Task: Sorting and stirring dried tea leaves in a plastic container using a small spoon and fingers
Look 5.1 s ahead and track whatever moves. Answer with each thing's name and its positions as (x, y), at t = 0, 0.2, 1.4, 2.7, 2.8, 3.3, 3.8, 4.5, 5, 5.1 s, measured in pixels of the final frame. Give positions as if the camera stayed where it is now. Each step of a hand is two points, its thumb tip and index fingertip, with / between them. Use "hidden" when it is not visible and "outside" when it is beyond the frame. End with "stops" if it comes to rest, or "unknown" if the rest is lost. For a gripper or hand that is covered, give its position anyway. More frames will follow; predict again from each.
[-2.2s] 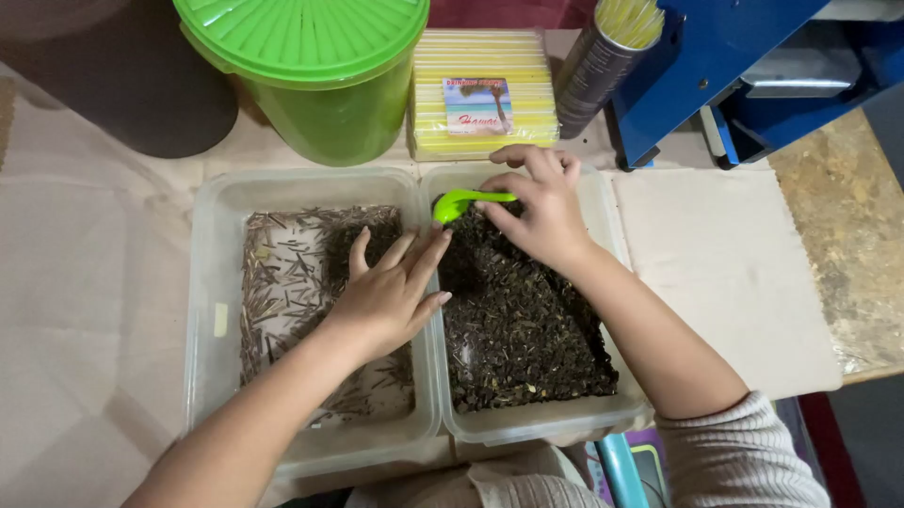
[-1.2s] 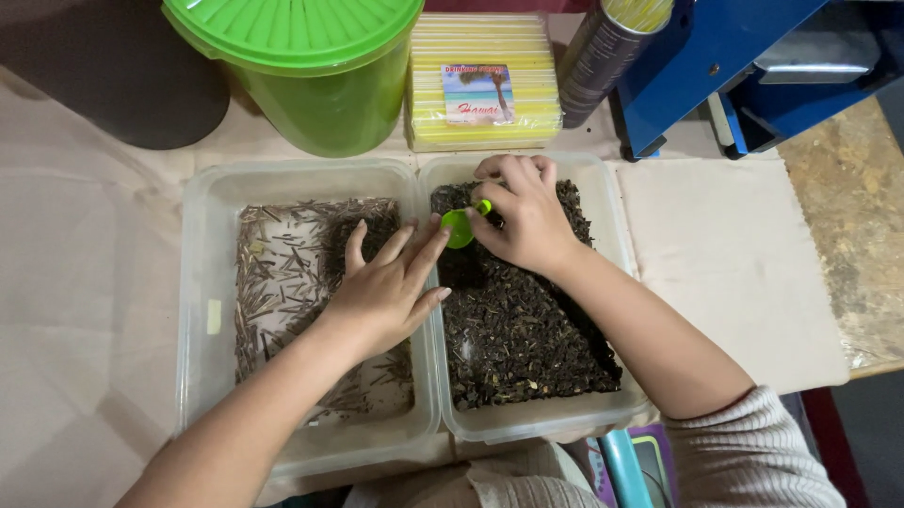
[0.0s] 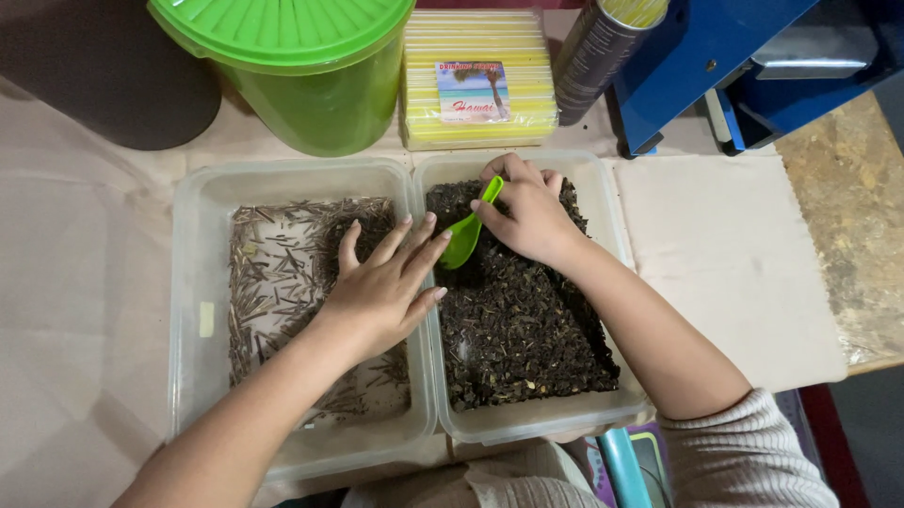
small green plastic spoon: (466, 231) (468, 231) (477, 215) (471, 189) (469, 186) (459, 193) (474, 292) (488, 179) (551, 248) (539, 253)
left hand: (440, 288)/(447, 235) (441, 290)/(447, 240) (429, 266)/(429, 265) (442, 215)/(427, 193) (439, 208)/(426, 186) (432, 214)/(430, 180) stops
right hand: (478, 209)/(488, 211) (478, 203)/(487, 211) (498, 183)/(499, 197) (486, 195)/(486, 183) (477, 195)/(476, 188) (470, 194)/(466, 181) (467, 290)/(467, 296) (491, 189)/(489, 186) (553, 254)/(563, 237) (543, 263)/(552, 248)

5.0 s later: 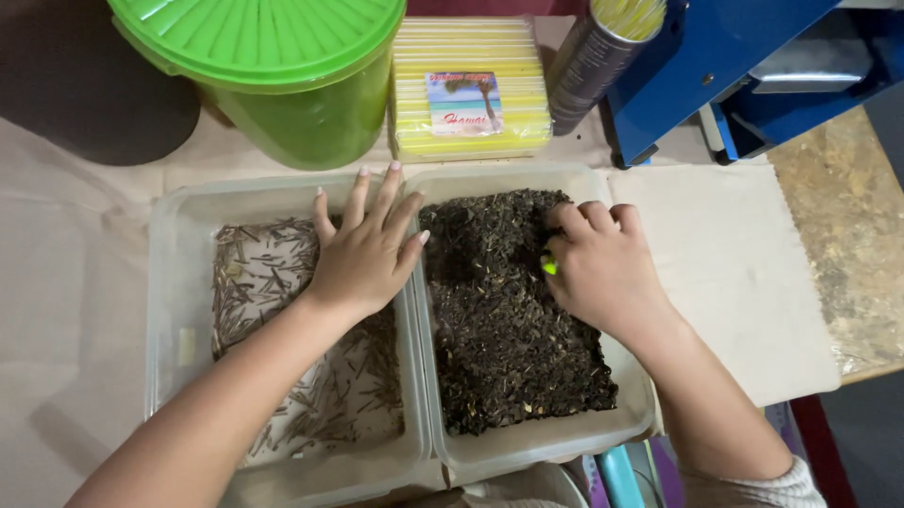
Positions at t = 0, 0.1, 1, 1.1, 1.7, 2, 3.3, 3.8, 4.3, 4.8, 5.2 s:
small green plastic spoon: (548, 265) (536, 271) (502, 231) (513, 220) (537, 255) (536, 223) (484, 243) (489, 232) (478, 241) (479, 247) (509, 225)
left hand: (425, 235)/(418, 201) (424, 234)/(419, 200) (422, 234)/(420, 200) (421, 234)/(419, 199) (422, 234)/(421, 199) (420, 236)/(419, 203) (429, 255)/(436, 248) (449, 255)/(445, 243) (414, 252)/(408, 249) (325, 295)/(329, 271) (449, 328)/(433, 272)
right hand: (550, 271)/(560, 254) (540, 281)/(549, 266) (506, 234)/(516, 218) (523, 227)/(528, 208) (533, 242)/(546, 241) (533, 232)/(542, 218) (500, 245)/(522, 252) (519, 240)/(523, 230) (496, 254)/(495, 236) (497, 260)/(499, 244) (526, 250)/(517, 232)

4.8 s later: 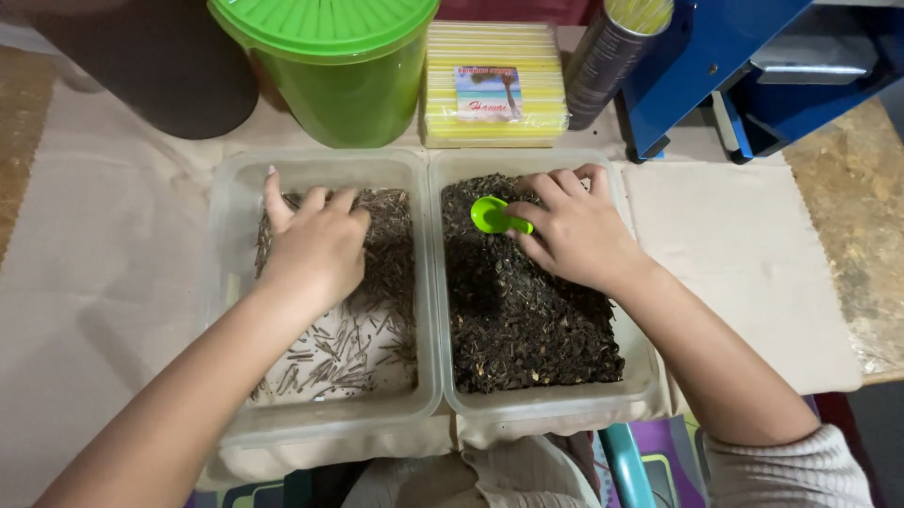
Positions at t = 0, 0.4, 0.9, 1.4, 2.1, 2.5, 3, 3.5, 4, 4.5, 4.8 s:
small green plastic spoon: (496, 216) (524, 196) (550, 279) (496, 240) (585, 270) (569, 256) (573, 269) (531, 273) (505, 323) (531, 235) (537, 346)
left hand: (355, 250)/(360, 231) (464, 283)/(453, 235) (459, 292)/(457, 228) (457, 294)/(457, 231) (462, 287)/(460, 223) (463, 290)/(459, 231) stops
right hand: (512, 228)/(515, 214) (539, 220)/(531, 202) (566, 306)/(550, 295) (538, 279)/(517, 280) (615, 303)/(600, 271) (592, 275)/(587, 258) (597, 276)/(596, 270) (557, 286)/(553, 275) (531, 311)/(522, 305) (550, 250)/(550, 237) (553, 326)/(548, 333)

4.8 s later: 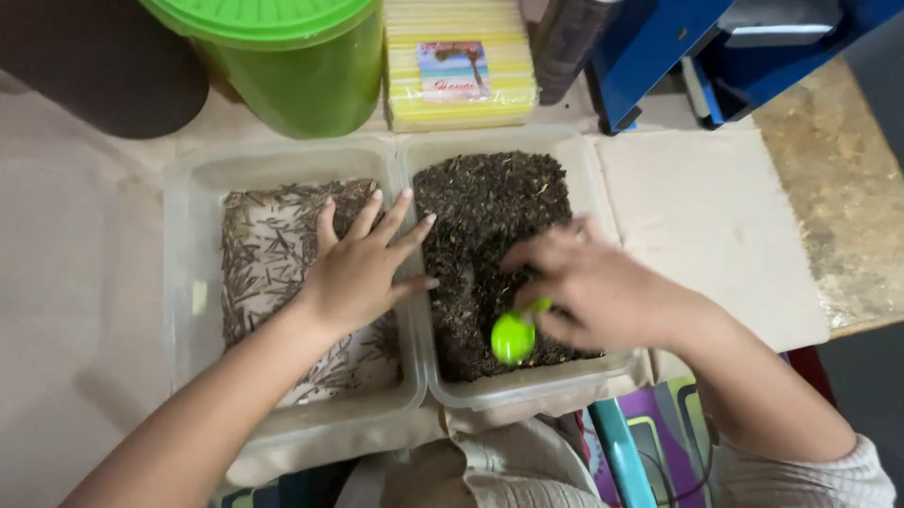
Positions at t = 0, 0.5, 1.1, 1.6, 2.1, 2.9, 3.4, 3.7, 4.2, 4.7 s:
small green plastic spoon: (516, 333) (465, 204) (458, 186) (464, 171) (452, 221) (465, 205) (473, 197) (474, 193) (451, 195) (458, 190)
left hand: (433, 282)/(429, 222) (419, 228)/(423, 201) (415, 207)/(413, 188) (430, 209)/(417, 182) (424, 206)/(413, 185) (424, 212)/(418, 192) (445, 241)/(448, 236) (450, 234)/(449, 235) (353, 167)/(368, 168) (431, 215)/(418, 179)
right hand: (530, 313)/(525, 319) (483, 204)/(485, 193) (467, 175)/(473, 175) (471, 167)/(481, 159) (457, 200)/(460, 198) (472, 172)/(479, 172) (484, 156)/(485, 167) (486, 155)/(489, 160) (460, 191)/(452, 184) (465, 170)/(480, 165)

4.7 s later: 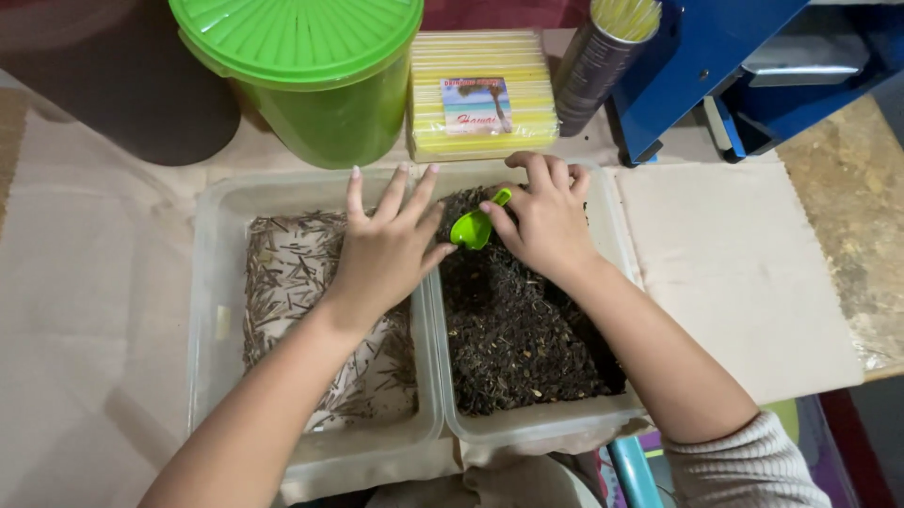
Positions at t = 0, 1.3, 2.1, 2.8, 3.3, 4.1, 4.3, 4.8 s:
small green plastic spoon: (477, 223) (560, 270) (533, 216) (478, 188) (488, 191) (511, 223) (530, 184) (560, 215)
left hand: (451, 247)/(439, 212) (441, 244)/(492, 219) (425, 242)/(471, 219) (442, 247)/(453, 223) (440, 245)/(447, 231) (463, 257)/(469, 254) (462, 242)/(457, 246) (406, 212)/(416, 197)
right hand: (485, 204)/(500, 198) (567, 268)/(575, 250) (546, 212)/(557, 215) (495, 189)/(498, 176) (508, 178)/(510, 172) (533, 202)/(529, 200) (552, 186)/(552, 176) (579, 200)/(588, 207)

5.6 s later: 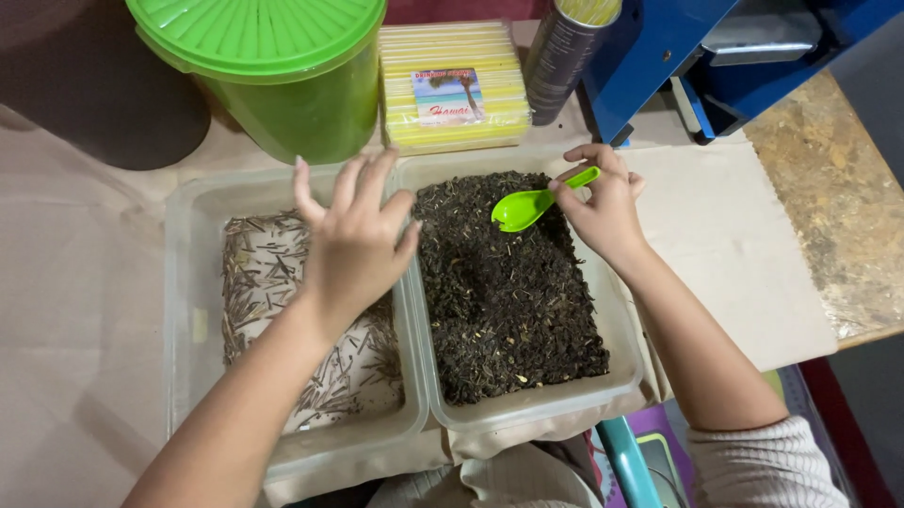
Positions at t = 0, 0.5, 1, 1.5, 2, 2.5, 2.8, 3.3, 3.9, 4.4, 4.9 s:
small green plastic spoon: (534, 205) (507, 232) (504, 250) (506, 217) (555, 204) (528, 237) (526, 224) (519, 319) (474, 301) (548, 251) (546, 258)
left hand: (411, 218)/(410, 205) (450, 271)/(478, 254) (452, 283)/(461, 281) (462, 279)/(444, 274) (383, 232)/(390, 239) (401, 233)/(415, 213) (396, 244)/(418, 229) (401, 246)/(421, 232) (401, 252)/(421, 234) (416, 254)/(421, 237) (418, 255)/(424, 237)
right hand: (557, 184)/(559, 187) (522, 209)/(522, 209) (520, 229)/(518, 229) (516, 225)/(523, 211) (561, 205)/(569, 204) (523, 226)/(539, 227) (528, 213)/(540, 214) (498, 285)/(526, 290) (460, 282)/(490, 282) (530, 209)/(573, 224) (539, 218)/(570, 234)

